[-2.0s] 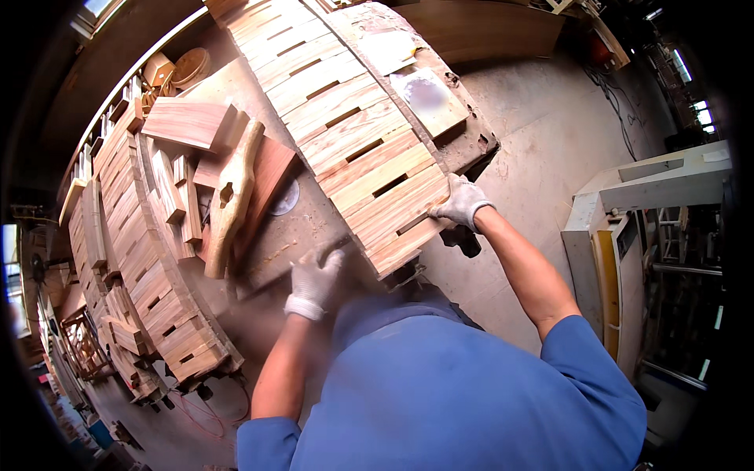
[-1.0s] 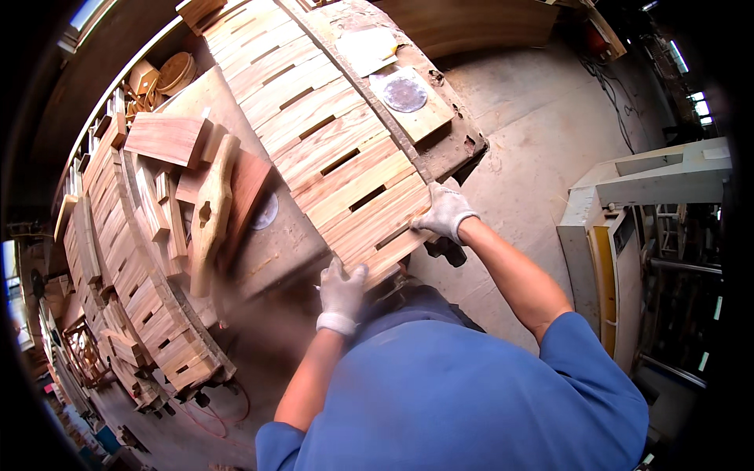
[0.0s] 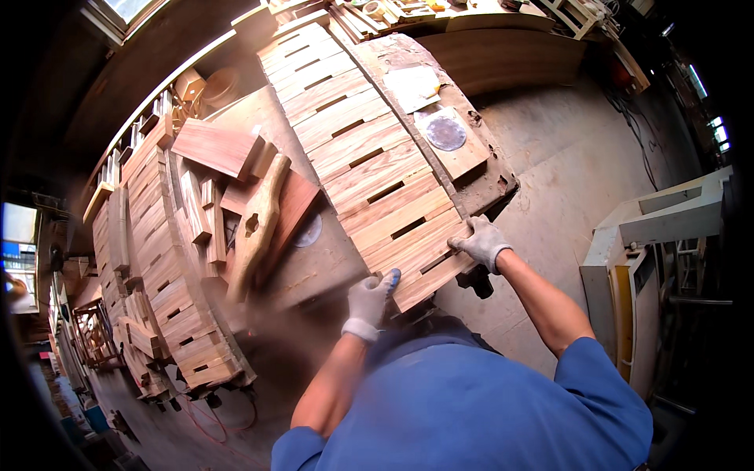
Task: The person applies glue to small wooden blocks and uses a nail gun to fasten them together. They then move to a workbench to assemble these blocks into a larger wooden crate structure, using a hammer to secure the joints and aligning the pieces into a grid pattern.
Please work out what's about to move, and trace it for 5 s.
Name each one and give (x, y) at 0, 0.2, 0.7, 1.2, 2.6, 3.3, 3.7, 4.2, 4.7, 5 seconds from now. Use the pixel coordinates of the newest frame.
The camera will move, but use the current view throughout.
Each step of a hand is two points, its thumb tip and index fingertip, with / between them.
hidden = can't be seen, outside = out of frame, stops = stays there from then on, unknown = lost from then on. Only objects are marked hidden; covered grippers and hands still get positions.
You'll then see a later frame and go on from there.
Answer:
wooden club mallet with a center hole: (259, 224) (259, 224) (259, 224) (259, 224) (259, 224) (259, 224) (266, 222) (292, 218) (450, 244) (471, 332)
pair of notched wooden blocks: (429, 273) (428, 272) (432, 273) (428, 272) (408, 253) (183, 217) (218, 195) stops
left hand: (393, 273)/(389, 294) (391, 275)/(385, 289) (390, 282)/(385, 290) (393, 277)/(388, 287) (352, 285)/(359, 274) (186, 246)/(199, 248) (275, 272)/(244, 257) (329, 293)/(321, 282) (415, 305)/(413, 285) (429, 301)/(422, 289)
right hand: (450, 244)/(466, 232) (452, 243)/(470, 230) (456, 236)/(469, 228) (456, 231)/(468, 228) (459, 183)/(450, 200) (400, 255)/(395, 263) (399, 268)/(395, 274) (375, 288)/(374, 278) (462, 325)/(477, 292) (472, 379)/(487, 363)

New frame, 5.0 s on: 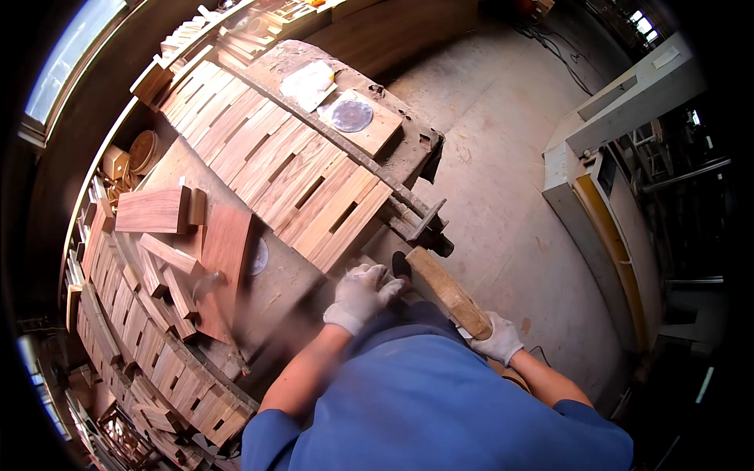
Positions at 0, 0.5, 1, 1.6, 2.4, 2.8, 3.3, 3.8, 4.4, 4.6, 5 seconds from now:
wooden club mallet with a center hole: (449, 293) (405, 263) (405, 268) (414, 272) (429, 185) (428, 189) (435, 186) (438, 186) (438, 186) (437, 187) (443, 183)
notched wooden block: (355, 227) (355, 227) (355, 227) (355, 227) (358, 222) (360, 220) (367, 213) (215, 252) (177, 281) stops
left hand: (392, 279)/(381, 270) (391, 283)/(382, 279) (390, 281)/(382, 276) (382, 276)/(375, 265) (334, 265)/(320, 255) (345, 257)/(309, 228) (357, 247)/(347, 223) (235, 276)/(211, 281) (336, 238)/(321, 210) (334, 213)/(331, 188) (336, 234)/(317, 197)
right hand: (470, 338)/(479, 317) (438, 311)/(445, 291) (437, 315)/(444, 295) (445, 318)/(448, 296) (484, 215)/(486, 195) (480, 219)/(481, 199) (479, 229)/(487, 212) (479, 229)/(483, 211) (477, 233)/(483, 215) (476, 234)/(485, 215) (476, 247)/(480, 226)

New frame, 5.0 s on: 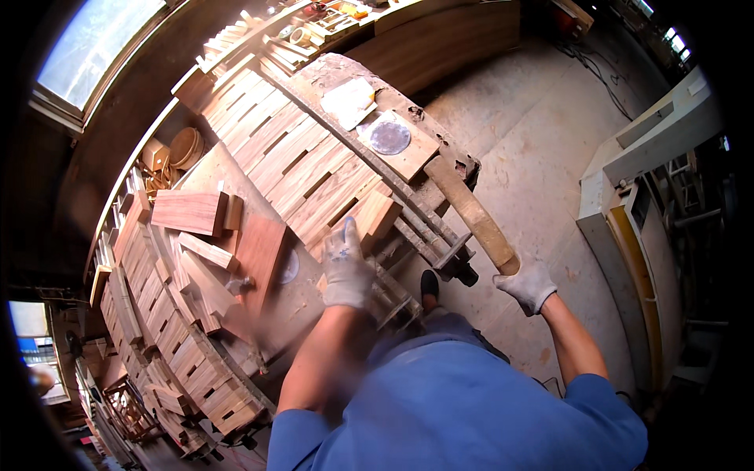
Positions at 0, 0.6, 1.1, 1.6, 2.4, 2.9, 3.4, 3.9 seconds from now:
wooden club mallet with a center hole: (472, 215) (420, 254) (441, 163) (407, 139) (409, 145) stops
notched wooden block: (365, 228) (180, 285) (192, 300) stops
left hand: (365, 255)/(349, 219) (197, 293)/(172, 293) (320, 290)/(303, 278) (346, 246)/(333, 221) (339, 235)/(330, 211) (315, 312)/(302, 299) (344, 368)/(332, 355) (337, 371)/(325, 357)
right hand: (498, 280)/(506, 259) (466, 310)/(471, 287) (462, 220)/(476, 207) (427, 179)/(433, 160) (461, 344)/(469, 343) (453, 360)/(454, 370) (459, 378)/(464, 383) (451, 378)/(452, 388)

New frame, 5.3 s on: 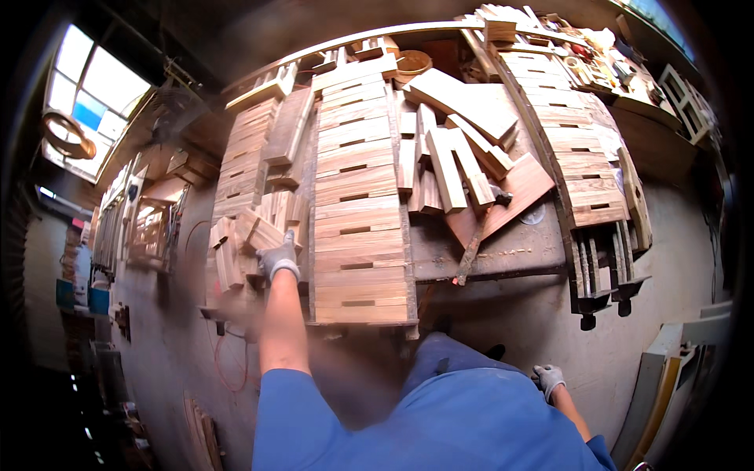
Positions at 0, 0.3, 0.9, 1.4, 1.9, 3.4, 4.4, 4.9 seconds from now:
notched wooden block: (254, 235) (249, 237) (422, 187) (614, 238) (620, 248) (602, 221) (601, 228) (601, 228)
notched wooden block: (269, 231) (262, 235) (453, 193) (638, 261) (641, 275) (652, 303) (629, 284) (608, 260)
left hand: (290, 235)/(257, 254) (283, 242)/(267, 249) (427, 241)/(402, 207) (580, 303)/(590, 248) (592, 288)/(599, 262) (585, 241)/(592, 221) (580, 281)/(597, 254) (579, 271)/(570, 264)
right hand: (535, 367)/(535, 369) (520, 364)/(520, 367) (530, 289)/(527, 276) (602, 268)/(591, 267) (610, 271)/(605, 265) (631, 306)/(630, 304) (606, 303)/(602, 297) (608, 266)/(606, 261)

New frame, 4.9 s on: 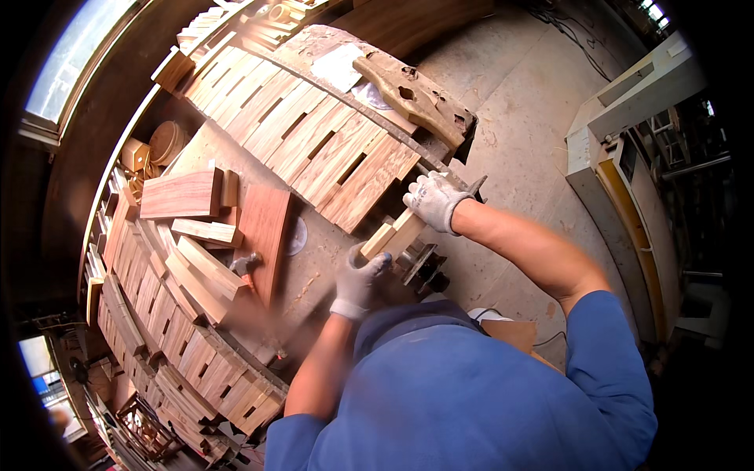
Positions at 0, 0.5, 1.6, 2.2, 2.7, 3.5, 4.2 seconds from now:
notched wooden block: (403, 227) (394, 211) stops
left hand: (382, 255)/(374, 246) (367, 248)/(355, 246) (361, 278)/(352, 271) (362, 339)/(355, 334) (366, 389)/(358, 385) (226, 417)/(220, 419) (200, 430)/(196, 442)
right hand: (422, 211)/(418, 206) (405, 196)/(406, 195) (413, 246)/(420, 236) (405, 277)/(409, 255) (407, 265)/(418, 253) (423, 253)/(424, 220) (423, 268)/(428, 232)

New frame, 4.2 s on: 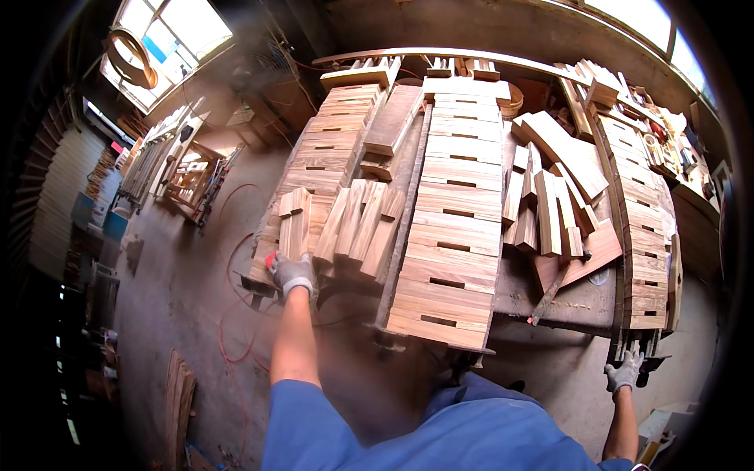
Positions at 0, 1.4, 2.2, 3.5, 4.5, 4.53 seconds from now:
notched wooden block: (286, 224) (609, 312) (654, 343) (645, 335) (656, 335) (659, 335)
notched wooden block: (300, 221) (602, 323) (655, 383) (660, 385) (666, 380) (667, 379)
left hand: (305, 255)/(276, 252) (572, 381)/(572, 328) (632, 366)/(620, 359) (619, 347)/(626, 329) (640, 343)/(646, 321) (642, 346)/(646, 324)
right hand: (608, 371)/(628, 355) (598, 339)/(588, 319) (653, 387)/(650, 370) (657, 390)/(650, 377) (664, 384)/(657, 373) (665, 380)/(658, 370)

